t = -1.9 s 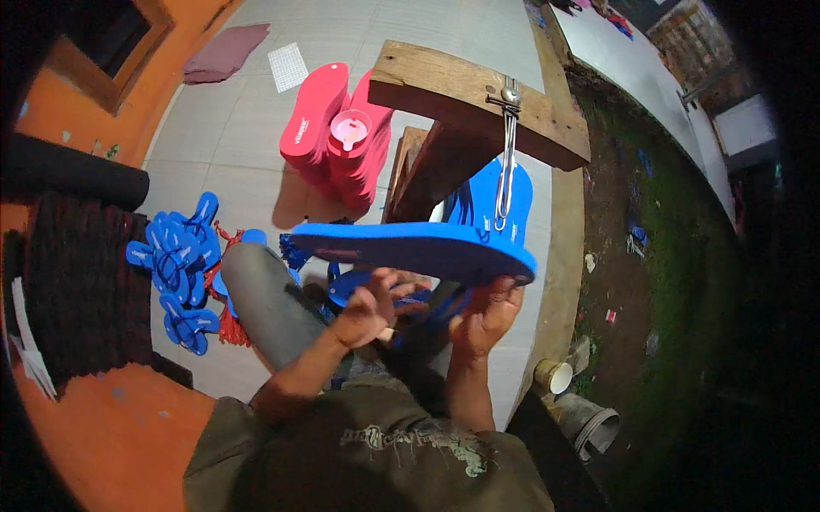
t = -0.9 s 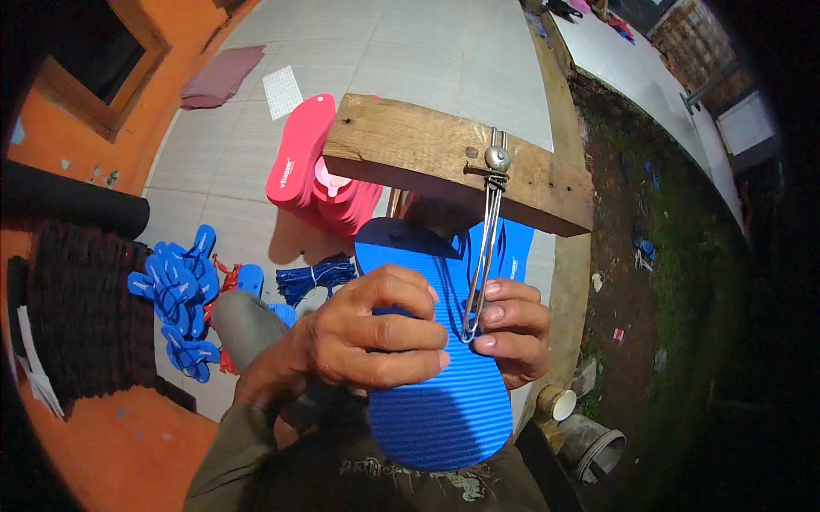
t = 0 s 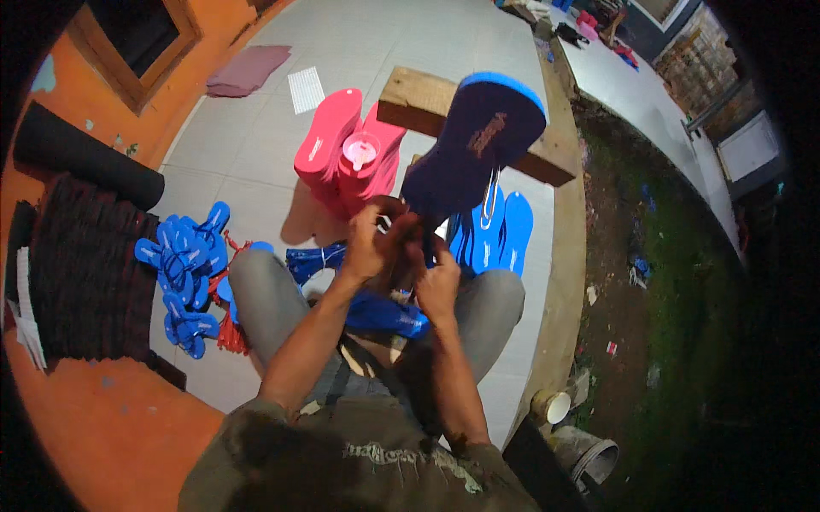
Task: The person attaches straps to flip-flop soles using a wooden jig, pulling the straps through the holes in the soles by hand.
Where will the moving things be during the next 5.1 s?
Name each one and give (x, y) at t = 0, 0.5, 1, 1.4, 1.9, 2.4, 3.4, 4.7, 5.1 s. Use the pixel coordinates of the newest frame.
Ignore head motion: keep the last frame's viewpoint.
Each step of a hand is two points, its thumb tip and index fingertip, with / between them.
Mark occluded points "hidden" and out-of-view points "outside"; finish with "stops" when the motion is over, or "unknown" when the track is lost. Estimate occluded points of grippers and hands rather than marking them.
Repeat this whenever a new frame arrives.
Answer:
blue flip-flop sole: (471, 147) (471, 147) (471, 147) (471, 147) (471, 147) (483, 152) (479, 178) (498, 281) (535, 269)
blue flip-flop strap: (420, 237) (421, 267) (403, 283) (420, 301) (425, 257) (467, 235) (482, 255) (397, 299) (437, 279)
left hand: (416, 222)/(403, 212) (423, 268)/(416, 257) (385, 257)/(390, 238) (421, 267)/(407, 260) (290, 287)/(317, 259) (501, 99)/(490, 79) (488, 121)/(498, 143) (464, 278)/(475, 248) (482, 233)/(481, 218)
right hand: (416, 243)/(425, 235) (419, 299)/(430, 275) (426, 316)/(426, 308) (408, 341)/(404, 325) (549, 294)/(553, 273) (499, 192)/(476, 198) (540, 169)/(528, 158) (504, 281)/(528, 275) (534, 248)/(544, 238)

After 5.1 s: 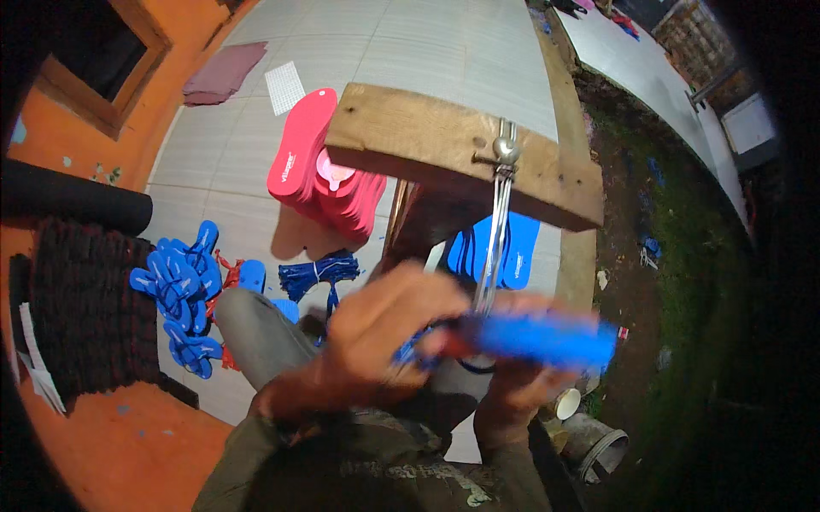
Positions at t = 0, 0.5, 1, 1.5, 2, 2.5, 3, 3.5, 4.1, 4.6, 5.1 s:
blue flip-flop sole: (525, 339) (512, 199) (517, 200) (503, 252) (519, 257) (470, 350) (464, 359) (414, 351) (240, 314) (284, 318) (347, 388)
blue flip-flop strap: (416, 348) (408, 296) (476, 310) (462, 340) (447, 370) (435, 394) (424, 412) (393, 370) (242, 315) (274, 310) (343, 371)
blue flip-flop with strap: (377, 348) (377, 348) (377, 348) (377, 348) (377, 348) (377, 348) (377, 348) (377, 348) (384, 331) (394, 354) (415, 402)
left hand: (458, 322)/(459, 298) (369, 275)/(362, 257) (466, 322)/(436, 302) (464, 236)/(459, 188) (484, 254)/(492, 196) (447, 348)/(451, 317) (432, 360)/(413, 355) (405, 358)/(395, 344) (196, 336)/(193, 319) (196, 274)/(208, 263) (313, 301)/(318, 298)
right hand: (521, 334)/(536, 314) (513, 195)/(533, 162) (508, 197)/(532, 162) (499, 256)/(526, 214) (504, 265)/(528, 238) (469, 272)/(471, 259) (444, 365)/(465, 337) (423, 333)/(425, 323) (350, 311)/(351, 292) (441, 325)/(451, 307) (452, 375)/(463, 360)

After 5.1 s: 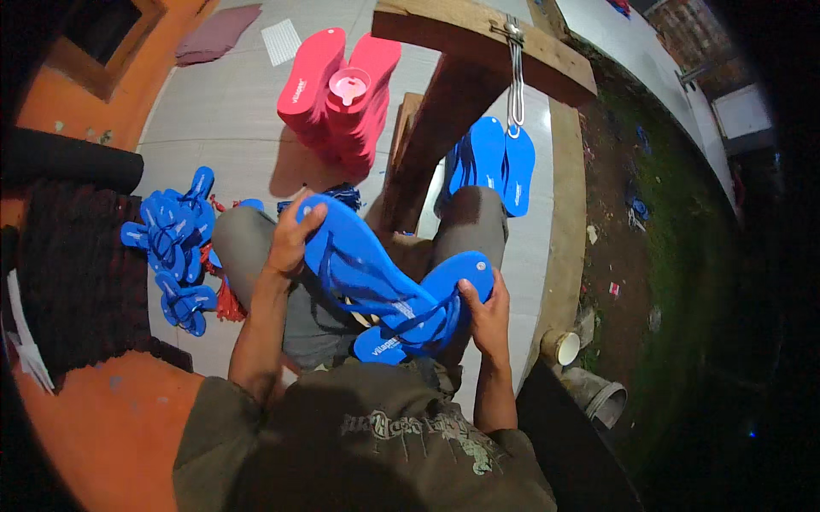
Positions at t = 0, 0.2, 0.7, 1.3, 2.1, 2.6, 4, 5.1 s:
blue flip-flop sole: (365, 275) (380, 282) (411, 309) (178, 236) stops
blue flip-flop strap: (352, 279) (367, 280) (393, 298) hidden hidden hidden hidden hidden
blue flip-flop with strap: (429, 311) (417, 311) (394, 299) (178, 227) (191, 233) stops
blue flip-flop sole: hidden hidden (493, 165) (494, 154) (469, 201) (511, 142) (485, 78) (485, 78)
blue flip-flop sole: hidden hidden hidden hidden hidden hidden (472, 223) (505, 96)
left hand: (323, 201)/(326, 205) (346, 223)/(344, 223) (383, 258)/(384, 246) (164, 265)/(171, 259) (453, 227)/(460, 194) (472, 195)/(497, 156) (461, 225)/(455, 199) (381, 90)/(346, 89)
right hand: (464, 280)/(472, 269) (443, 293)/(461, 265) (446, 304)/(451, 266) (478, 182)/(504, 175) (484, 230)/(488, 201) (538, 199)/(548, 181) (480, 239)/(487, 214) (532, 152)/(582, 158)

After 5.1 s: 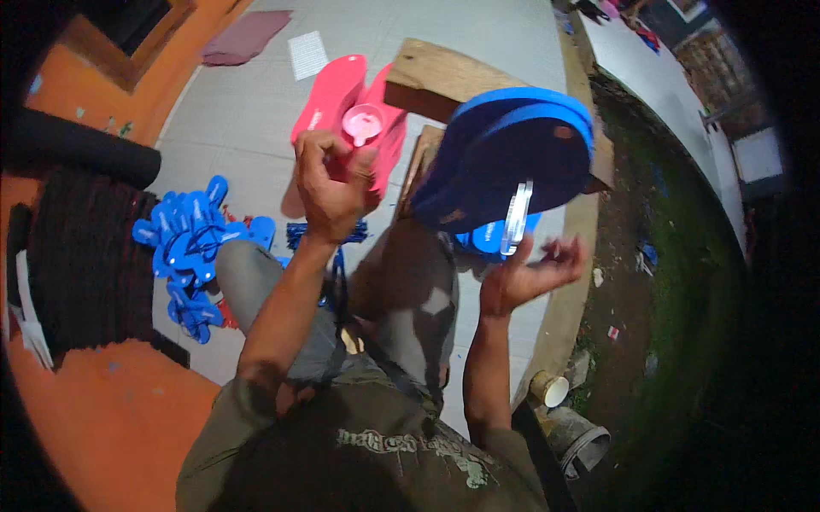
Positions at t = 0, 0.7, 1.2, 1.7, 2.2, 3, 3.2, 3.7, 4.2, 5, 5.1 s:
blue flip-flop strap: (338, 275) (330, 265) (387, 276) (423, 295) (436, 278) (436, 315) (436, 315) (429, 340) (436, 318) (422, 311) (459, 288)
blue flip-flop strap: hidden hidden hidden hidden (393, 318) (411, 317) (412, 317) (413, 350) (414, 361) (417, 353) (417, 353)
left hand: (379, 150)/(345, 146) (341, 243)/(339, 245) (350, 265)/(351, 258) (375, 242)/(365, 245) (403, 304)/(387, 279) (421, 296)/(423, 306) (419, 296)/(422, 306) (396, 326)/(390, 328) (377, 263)/(362, 261) (414, 320)/(418, 293) (420, 320)/(422, 286)
right hand: (525, 230)/(578, 237) (410, 273)/(420, 265) (401, 310)/(403, 300) (425, 307)/(418, 302) (434, 278)/(432, 280) (460, 294)/(443, 286) (460, 293)/(443, 286) (454, 299)/(440, 291) (420, 321)/(447, 302) (424, 308)/(418, 295) (460, 298)/(450, 287)

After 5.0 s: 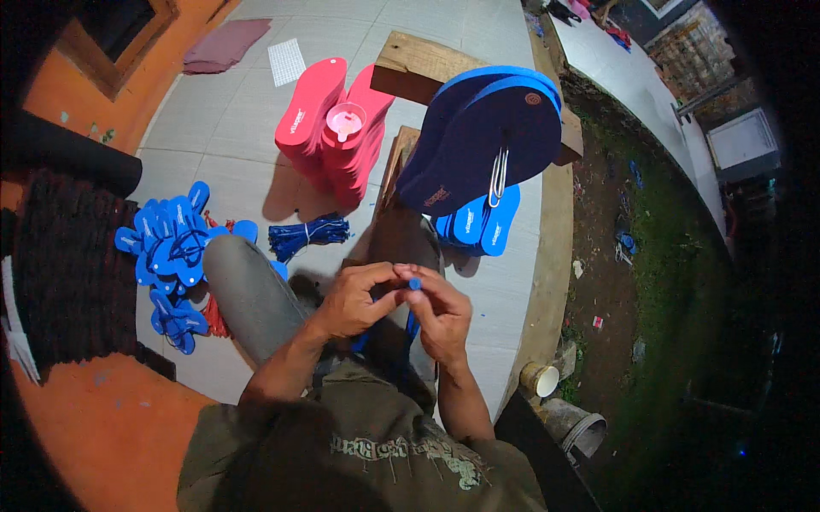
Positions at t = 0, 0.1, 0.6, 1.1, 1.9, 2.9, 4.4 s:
blue flip-flop sole: (487, 146) (487, 146) (487, 146) (487, 146) (481, 153) (496, 253) (483, 239)
blue flip-flop strap: (413, 292) (449, 263) (492, 217) (487, 215) (491, 210) (435, 335) hidden
left hand: (407, 296)/(409, 271) (414, 295)/(413, 261) (386, 271)/(379, 252) (380, 272)/(377, 261) (375, 208)/(373, 205) (510, 255)/(494, 222) (482, 209)/(490, 175)
right hand: (417, 283)/(410, 271) (453, 267)/(442, 258) (495, 215)/(480, 215) (491, 204)/(480, 216) (515, 143)/(539, 134) (523, 257)/(521, 238) (487, 208)/(503, 181)

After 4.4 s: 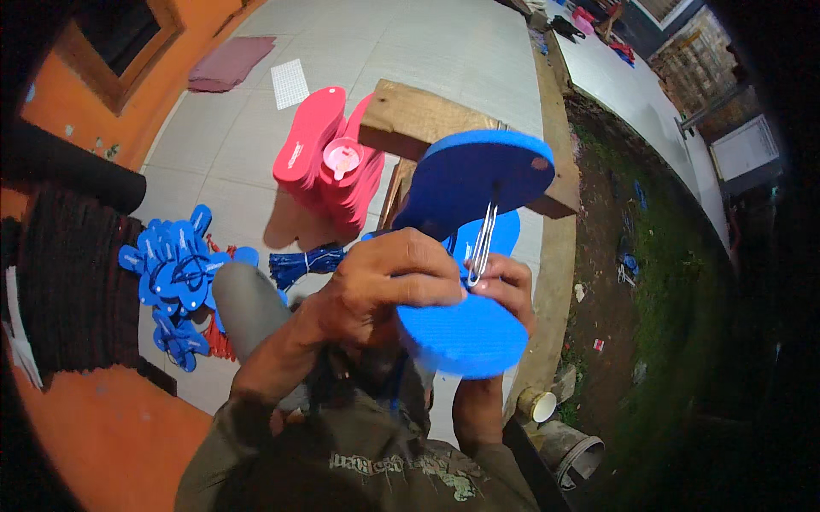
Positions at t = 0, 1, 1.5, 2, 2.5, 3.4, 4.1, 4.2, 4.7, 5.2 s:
blue flip-flop sole: (455, 320) (466, 184) (466, 184) (466, 184) (481, 163) (515, 156) (503, 166) (498, 161) (457, 186) (463, 329)
blue flip-flop strap: hidden (399, 265) (412, 301) (396, 286) (450, 282) (474, 267) (484, 260) (479, 256) (437, 288) (448, 424)
left hand: (444, 322)/(455, 291) (397, 263)/(391, 261) (383, 311)/(382, 312) (291, 275)/(299, 267) (480, 150)/(464, 109) (570, 171)/(517, 149) (554, 172)/(518, 139) (550, 164)/(514, 139) (519, 138)/(504, 136) (456, 415)/(448, 358)
right hand: (455, 306)/(473, 282) (396, 281)/(405, 271) (414, 345)/(414, 341) (495, 360)/(499, 346) (459, 255)/(463, 256) (509, 241)/(494, 243) (491, 269)/(465, 261) (492, 256)/(466, 258) (530, 180)/(522, 159) (460, 391)/(474, 358)

